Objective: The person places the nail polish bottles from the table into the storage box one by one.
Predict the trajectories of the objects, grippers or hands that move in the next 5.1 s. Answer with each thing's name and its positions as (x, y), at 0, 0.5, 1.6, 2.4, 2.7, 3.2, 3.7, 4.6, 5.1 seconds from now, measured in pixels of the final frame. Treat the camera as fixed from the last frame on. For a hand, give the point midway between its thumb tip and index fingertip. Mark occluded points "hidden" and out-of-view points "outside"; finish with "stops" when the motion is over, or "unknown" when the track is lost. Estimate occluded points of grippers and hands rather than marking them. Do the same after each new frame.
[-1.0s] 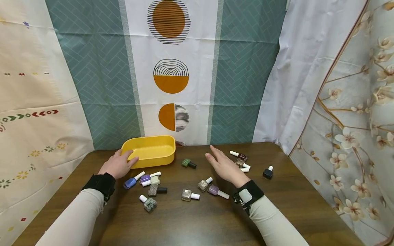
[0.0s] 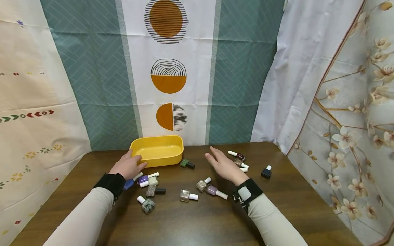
yellow plastic storage box: (157, 150) (167, 151) (182, 152) (187, 153) stops
left hand: (141, 162) (151, 162) (166, 164) (171, 166) (173, 166) (173, 167) (173, 167) (173, 163) (172, 162)
right hand: (207, 150) (207, 151) (198, 158) (198, 160) (198, 161) stops

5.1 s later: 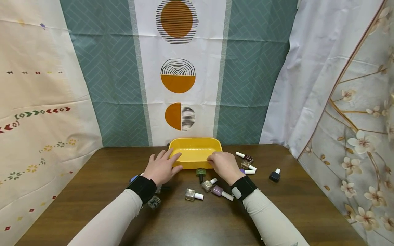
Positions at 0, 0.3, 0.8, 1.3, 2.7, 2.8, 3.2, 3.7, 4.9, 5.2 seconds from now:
left hand: (179, 161) (178, 162) (176, 168) (172, 177) (161, 203) (160, 204) (156, 206) stops

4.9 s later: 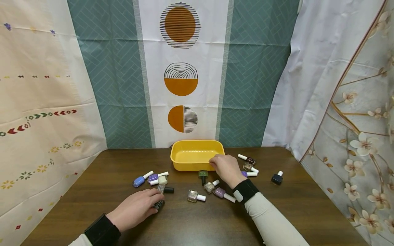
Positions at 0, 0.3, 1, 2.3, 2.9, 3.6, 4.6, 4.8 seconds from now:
dark glitter nail polish with white cap: (159, 204) (159, 205) (163, 198) (175, 169) (181, 159) (184, 154) (187, 153) (188, 153)
left hand: (158, 208) (159, 208) (163, 200) (175, 173) (181, 162) (184, 156) (187, 155) (187, 155)

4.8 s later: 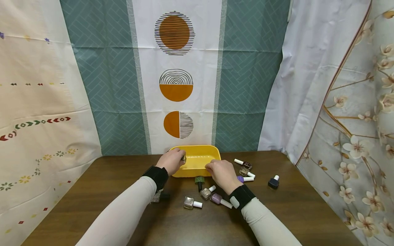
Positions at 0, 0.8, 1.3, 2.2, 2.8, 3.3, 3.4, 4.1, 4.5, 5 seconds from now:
dark glitter nail polish with white cap: (183, 159) (184, 160) (183, 161) hidden hidden hidden hidden (181, 166) stops

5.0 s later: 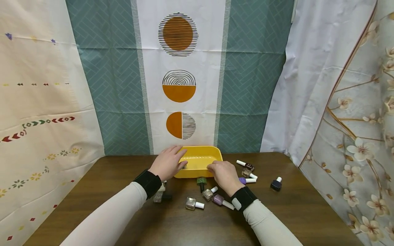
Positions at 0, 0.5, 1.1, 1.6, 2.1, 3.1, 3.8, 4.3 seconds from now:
left hand: (184, 157) (178, 161) (175, 168) (171, 176) (170, 185) (168, 194) (168, 197) (166, 199)

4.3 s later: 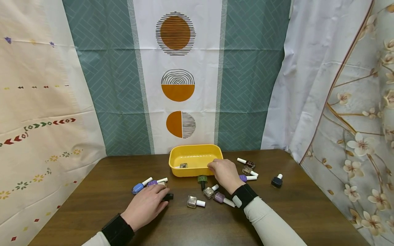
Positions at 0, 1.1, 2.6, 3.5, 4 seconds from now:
silver glitter nail polish with black cap: (167, 197) (168, 197) (167, 198) (169, 195) (171, 187)
left hand: (167, 198) (165, 200) (163, 200) (165, 198) (167, 190)

